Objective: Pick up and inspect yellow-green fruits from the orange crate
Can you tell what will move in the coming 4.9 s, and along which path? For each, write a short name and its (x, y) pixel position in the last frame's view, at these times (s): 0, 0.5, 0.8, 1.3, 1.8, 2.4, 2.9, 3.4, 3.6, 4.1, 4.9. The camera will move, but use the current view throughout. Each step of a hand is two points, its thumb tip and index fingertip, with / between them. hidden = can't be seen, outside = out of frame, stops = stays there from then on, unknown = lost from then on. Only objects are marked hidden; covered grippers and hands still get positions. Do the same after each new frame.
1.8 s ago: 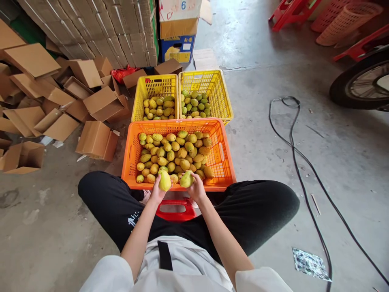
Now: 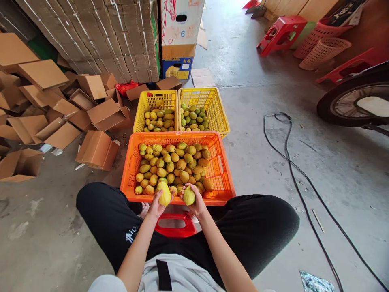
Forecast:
small green mango: (189, 195) (186, 198) (184, 192) (187, 198) (183, 190) (185, 195) (186, 192) (187, 196) (187, 197) (182, 192) (187, 195)
right hand: (190, 185)/(188, 186) (187, 185)/(186, 187) (190, 186)/(185, 184) (183, 189)/(182, 187) (187, 187)/(183, 186) (185, 186)/(180, 187) (191, 184)/(184, 184) (187, 186)/(184, 186) (186, 186)/(184, 187) (186, 187)/(181, 188) (182, 186)/(184, 189)

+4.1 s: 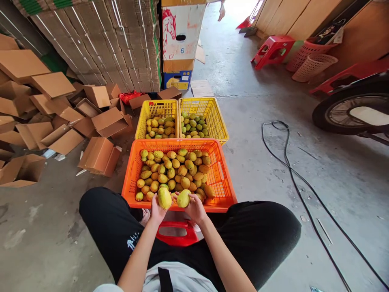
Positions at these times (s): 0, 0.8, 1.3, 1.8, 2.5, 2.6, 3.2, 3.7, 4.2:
small green mango: (184, 198) (188, 201) (186, 197) (187, 202) (185, 197) (184, 196) (188, 202) (187, 196) (191, 203)
left hand: (157, 192)/(163, 188) (163, 189)/(165, 192) (163, 192)/(169, 192) (166, 194)/(164, 191) (162, 192)/(165, 189) (161, 192)/(164, 189) (169, 195)/(166, 194) (161, 191)/(166, 190) (168, 194)/(168, 196)

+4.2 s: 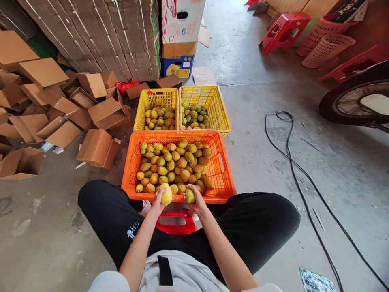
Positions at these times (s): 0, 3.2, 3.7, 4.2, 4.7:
yellow oval mango: (166, 194) (169, 189) (158, 106) hidden hidden
left hand: (168, 186)/(168, 187) (166, 178)/(163, 181) (156, 132)/(157, 131) unknown
right hand: (185, 183)/(187, 187) (180, 191)/(180, 196) (180, 192)/(181, 194) (182, 192)/(181, 194) (188, 168)/(185, 169)

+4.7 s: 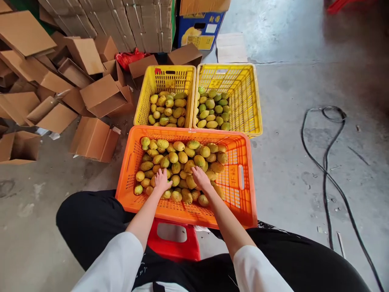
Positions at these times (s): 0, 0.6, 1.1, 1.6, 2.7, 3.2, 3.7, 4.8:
plump pale yellow mango: (176, 195) (176, 195) (176, 195) (176, 195) (176, 197) (164, 188) (161, 205) (164, 203)
large speckled yellow-green mango: (191, 182) (191, 182) (191, 182) (196, 190) (204, 189) (194, 204) (201, 231) (199, 221)
left hand: (170, 181)/(165, 169) (167, 180)/(167, 170) (156, 178)/(155, 175) (155, 190)/(152, 176) (179, 193)/(179, 191) (158, 179)/(167, 179) (160, 198)/(164, 194) (163, 192)/(163, 193)
right hand: (195, 173)/(191, 172) (189, 169)/(182, 167) (187, 174)/(184, 174) (193, 183)/(192, 181) (199, 189)/(200, 180) (195, 190)/(187, 182) (201, 202)/(196, 199) (202, 196)/(193, 196)

